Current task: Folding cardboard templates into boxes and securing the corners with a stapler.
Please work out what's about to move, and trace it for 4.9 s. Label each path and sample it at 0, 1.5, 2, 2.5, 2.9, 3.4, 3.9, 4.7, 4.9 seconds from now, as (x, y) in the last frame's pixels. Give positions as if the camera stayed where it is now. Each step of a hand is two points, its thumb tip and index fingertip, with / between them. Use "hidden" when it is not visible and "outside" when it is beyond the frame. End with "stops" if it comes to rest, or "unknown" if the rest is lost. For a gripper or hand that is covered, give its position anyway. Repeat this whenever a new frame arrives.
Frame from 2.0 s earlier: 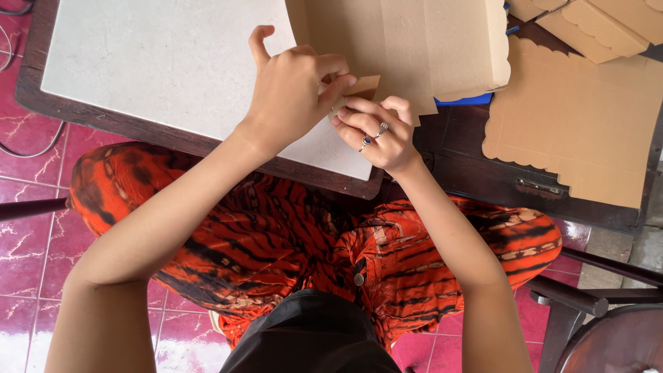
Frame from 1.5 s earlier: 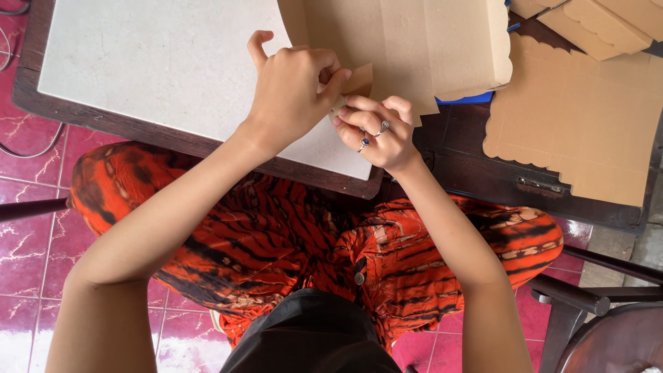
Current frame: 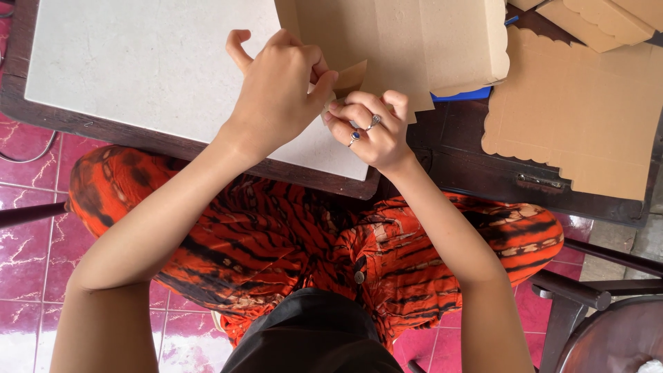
left hand: (326, 72)/(315, 91) (330, 74)/(325, 97) (335, 71)/(328, 106) (341, 65)/(324, 109) (335, 74)/(330, 93) (332, 82)/(324, 109) (337, 77)/(322, 94) (340, 97)/(325, 103) (339, 86)/(326, 95)
right hand: (329, 102)/(327, 118) (332, 94)/(335, 107) (335, 89)/(346, 106) (332, 85)/(348, 106) (334, 93)/(341, 114) (335, 92)/(339, 109) (334, 86)/(341, 97) (338, 83)/(357, 89) (336, 84)/(361, 78)

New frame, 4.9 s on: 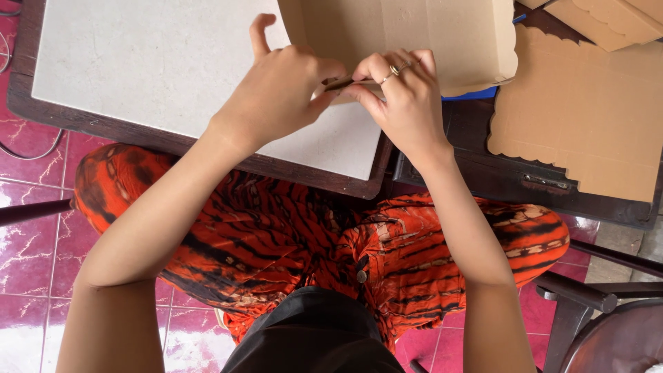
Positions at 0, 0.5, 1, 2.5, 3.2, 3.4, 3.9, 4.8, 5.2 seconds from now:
brown cardboard box: (398, 39) (396, 37) (399, 37) (407, 37) (372, 35) (370, 33) (367, 32) (361, 30) (357, 23)
left hand: (343, 86)/(329, 95) (336, 83)/(332, 90) (338, 74)/(319, 88) (360, 99)/(357, 104) (360, 94)/(355, 98) (364, 94)/(351, 102) (355, 80)/(328, 110) (354, 86)/(327, 107) (357, 78)/(361, 83)
right hand: (340, 84)/(364, 78) (344, 78)/(365, 81) (344, 77)/(368, 78) (401, 82)/(392, 92) (383, 98)/(384, 92) (380, 98)/(383, 94) (370, 93)/(374, 102) (373, 90)/(364, 91) (371, 90)/(368, 90)

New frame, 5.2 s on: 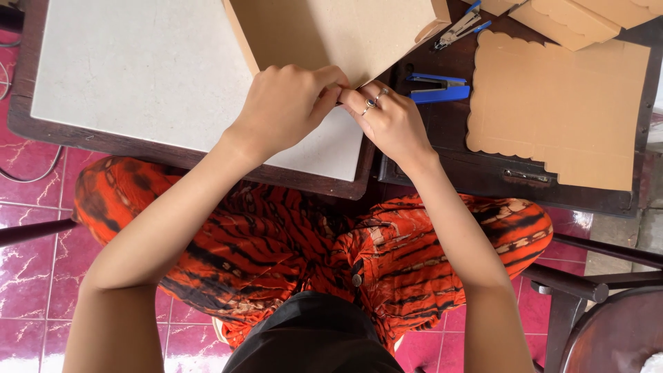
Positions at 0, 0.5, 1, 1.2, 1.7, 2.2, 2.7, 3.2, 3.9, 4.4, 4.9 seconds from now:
brown cardboard box: (329, 35) (317, 38) (308, 51) (313, 49) (309, 55) (308, 57) (307, 60) (308, 61) stops
left hand: (333, 85)/(338, 90) (365, 92)/(352, 95) (351, 87)/(350, 98) (348, 76)/(343, 90) (343, 89)/(347, 97) (348, 95)/(344, 104) (350, 96)/(345, 102) (346, 96)/(331, 120) (355, 98)/(342, 106) (350, 97)/(341, 111) (357, 100)/(354, 106)
right hand: (348, 96)/(344, 96) (346, 98)/(342, 96) (351, 101)/(345, 108) (354, 107)/(352, 119) (357, 110)/(366, 118) (357, 113)/(373, 123) (360, 113)/(376, 124) (360, 114)/(376, 127) (365, 116)/(379, 126) (362, 116)/(376, 126) (361, 116)/(375, 128)

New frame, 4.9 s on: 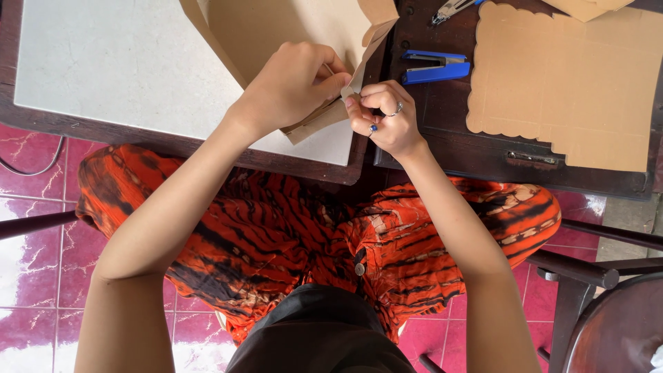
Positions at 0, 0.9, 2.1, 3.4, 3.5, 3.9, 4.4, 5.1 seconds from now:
left hand: (347, 78)/(344, 85) (340, 74)/(337, 91) (326, 72)/(327, 90) (341, 75)/(339, 93) (339, 76)/(336, 98) (343, 75)/(344, 87) (350, 76)/(347, 73) (340, 73)/(347, 91)
right hand: (353, 96)/(367, 109) (351, 95)/(369, 104) (353, 90)/(365, 98) (357, 92)/(361, 91) (358, 92)/(363, 90) (363, 87)/(370, 91) (363, 84)/(360, 98) (360, 93)/(372, 95)

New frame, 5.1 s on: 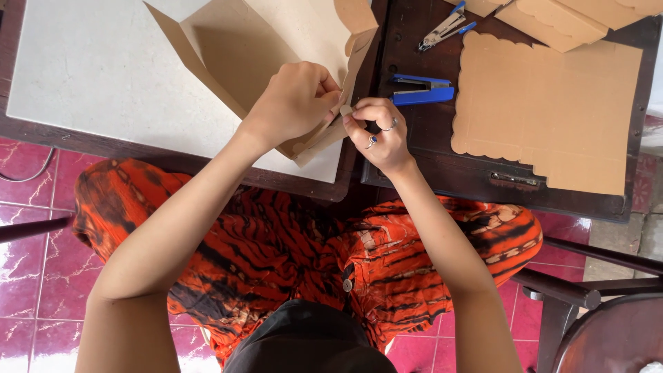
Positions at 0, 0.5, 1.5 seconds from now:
left hand: (328, 95)/(334, 112) (327, 99)/(331, 113) (331, 86)/(332, 94)
right hand: (348, 114)/(359, 116) (346, 117)/(357, 118) (356, 105)/(363, 90)

